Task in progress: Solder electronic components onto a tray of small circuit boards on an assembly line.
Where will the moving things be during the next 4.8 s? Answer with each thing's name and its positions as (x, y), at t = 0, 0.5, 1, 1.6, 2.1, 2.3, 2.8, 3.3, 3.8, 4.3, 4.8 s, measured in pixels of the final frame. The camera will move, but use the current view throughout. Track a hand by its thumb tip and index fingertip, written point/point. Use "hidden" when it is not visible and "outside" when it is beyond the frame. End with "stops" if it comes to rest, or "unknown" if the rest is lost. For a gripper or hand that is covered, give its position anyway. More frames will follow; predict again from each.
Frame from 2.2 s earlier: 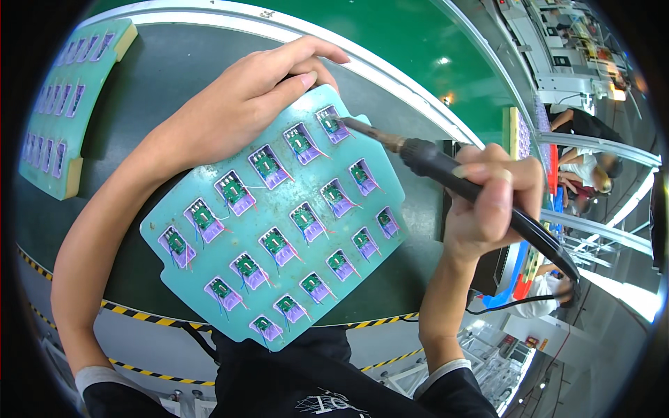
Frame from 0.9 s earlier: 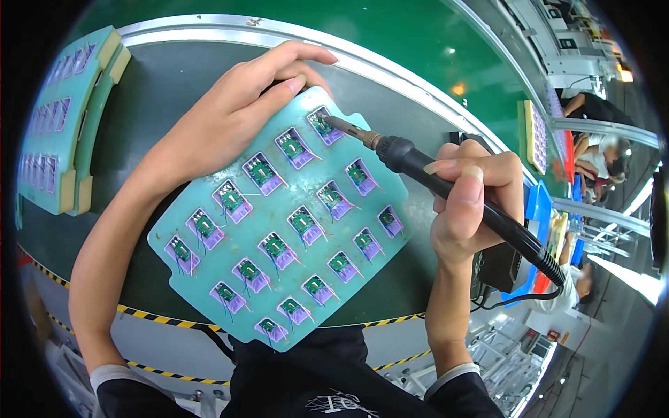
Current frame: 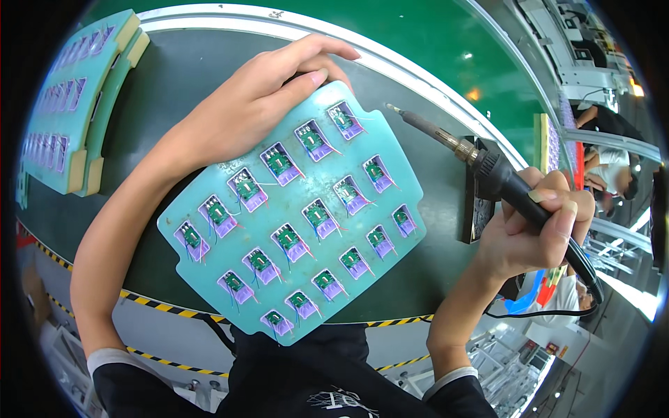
black soldering iron: (495, 173) (412, 184) (392, 176) (431, 182) (535, 199) (529, 198) (515, 196) (521, 214) (462, 247) (453, 243) (451, 245)
teal tray of circuit boards: (299, 217) (297, 221) (297, 220) (297, 220) (298, 219) (298, 218) (297, 219) (298, 212) (285, 209) (303, 227) (310, 234)
right hand: (573, 206)/(547, 206) (501, 225)/(493, 202) (460, 199)/(460, 194) (518, 221)/(505, 201) (587, 231)/(566, 226) (583, 228)/(564, 226) (574, 229)/(554, 222) (579, 258)/(559, 244) (513, 274)/(506, 259) (506, 264)/(499, 255) (505, 267)/(496, 256)

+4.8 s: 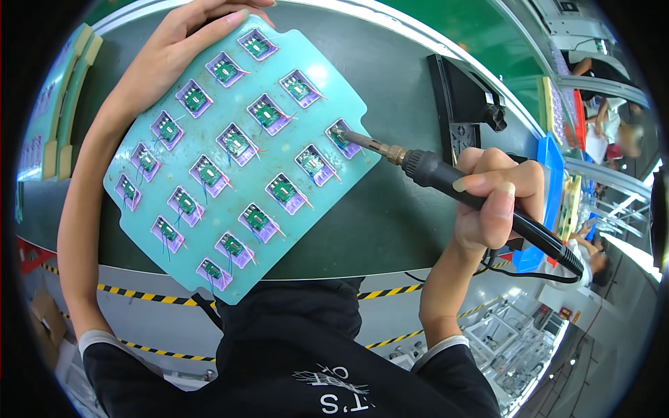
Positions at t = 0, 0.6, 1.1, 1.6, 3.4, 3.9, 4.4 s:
black soldering iron: (424, 167) (491, 171) (442, 177) (430, 171) (406, 189) (438, 189) (408, 190)
left hand: (188, 27)/outside (251, 17)/(282, 7) (225, 13)/outside (214, 16)/outside unknown
right hand: (505, 191)/(491, 181) (567, 200)/(540, 204) (521, 214)/(511, 196) (511, 200)/(495, 187) (490, 225)/(470, 197) (527, 238)/(491, 209) (484, 210)/(471, 204)

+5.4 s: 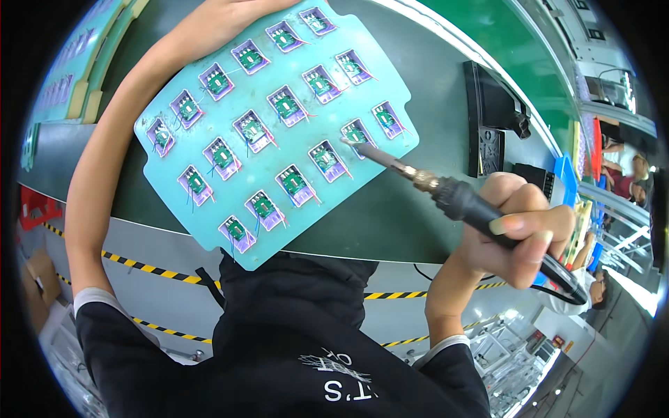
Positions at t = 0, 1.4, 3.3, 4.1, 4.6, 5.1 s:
black soldering iron: (457, 199) (537, 167) (412, 126) (580, 139) (556, 97) (575, 129)
teal tray of circuit boards: (271, 119) hidden hidden (289, 121) (272, 107) (267, 122)
right hand: (537, 238)/(520, 231) (612, 205)/(584, 200) (538, 165)/(515, 147) (637, 187)/(612, 178) (621, 165)/(586, 115) (625, 200)/(601, 148)

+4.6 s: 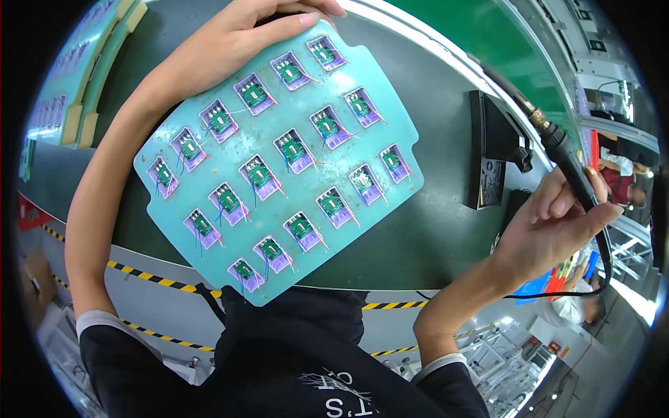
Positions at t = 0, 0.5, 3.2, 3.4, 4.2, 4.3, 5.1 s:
black soldering iron: (558, 145) (573, 179) (367, 274) (363, 275) (378, 281) (429, 262) (530, 201)
teal tray of circuit boards: (278, 160) (269, 161) hidden (298, 138) (290, 138) (288, 138) (309, 132)
left hand: (286, 25)/(339, 8) (318, 14)/(338, 10) unknown
right hand: (614, 215)/(586, 166) (613, 249)/(596, 198) (437, 367)/(423, 297) (431, 355)/(421, 294) (440, 370)/(439, 304) (499, 326)/(491, 298) (588, 246)/(564, 234)

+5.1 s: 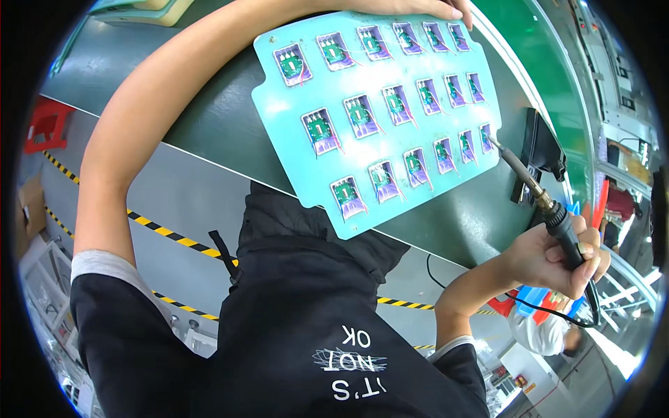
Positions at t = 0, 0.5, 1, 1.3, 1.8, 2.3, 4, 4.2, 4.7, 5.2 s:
black soldering iron: (558, 220) (592, 238) (580, 263) (573, 261) (577, 249) (514, 203) (485, 188) (483, 185) (595, 252) (593, 304)
teal tray of circuit boards: (384, 111) (383, 127) (378, 122) (374, 120) (394, 112) (385, 106) (381, 108) (379, 106) (383, 112) (369, 116)
left hand: (465, 15)/(471, 22) (468, 25)/(473, 33) (451, 23)/(455, 29) (438, 22)/(441, 30) (450, 20)/(477, 28) (460, 14)/(462, 22) (457, 15)/(458, 23) (456, 14)/(458, 22) (461, 18)/(462, 26) (452, 16)/(455, 22)
right hand: (597, 265)/(580, 252) (610, 267)/(593, 269) (590, 289)/(575, 288) (584, 286)/(571, 285) (600, 283)/(590, 273) (567, 241)/(558, 239) (533, 225)/(534, 231) (543, 224)/(541, 230) (612, 290)/(595, 284) (590, 345)/(592, 320)

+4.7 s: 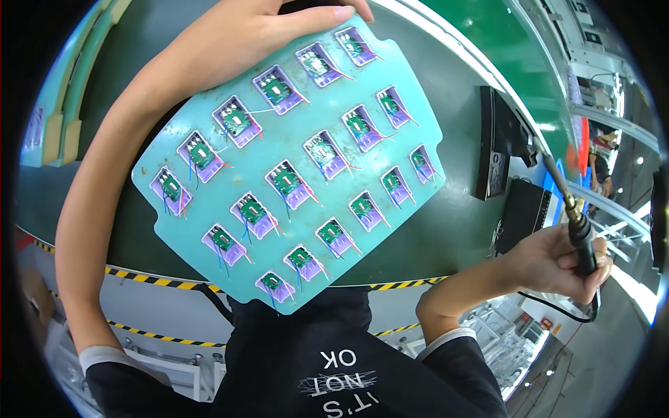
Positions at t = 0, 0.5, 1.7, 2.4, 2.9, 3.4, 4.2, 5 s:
black soldering iron: (581, 232) (589, 271) (553, 328) (540, 306) (539, 298) (515, 318) (510, 317) (518, 374)
teal tray of circuit boards: (299, 167) (282, 156) (216, 178) stops
bundle of silver solder wire: (495, 240) (495, 240) (438, 266) (382, 312) (387, 279) (424, 281) (426, 287) (433, 236)
left hand: (368, 8)/(376, 13) (357, 8)/(368, 9) (440, 271)/(441, 264) (374, 315)/(381, 295) (375, 272)/(391, 268) (430, 280)/(431, 267) (438, 290)/(436, 279) (384, 288)/(414, 255)
right hand: (603, 273)/(584, 266) (591, 313)/(590, 288) (549, 365)/(553, 349) (554, 342)/(551, 335) (554, 332)/(548, 323) (535, 357)/(535, 334) (522, 368)/(529, 337) outside/(538, 408)

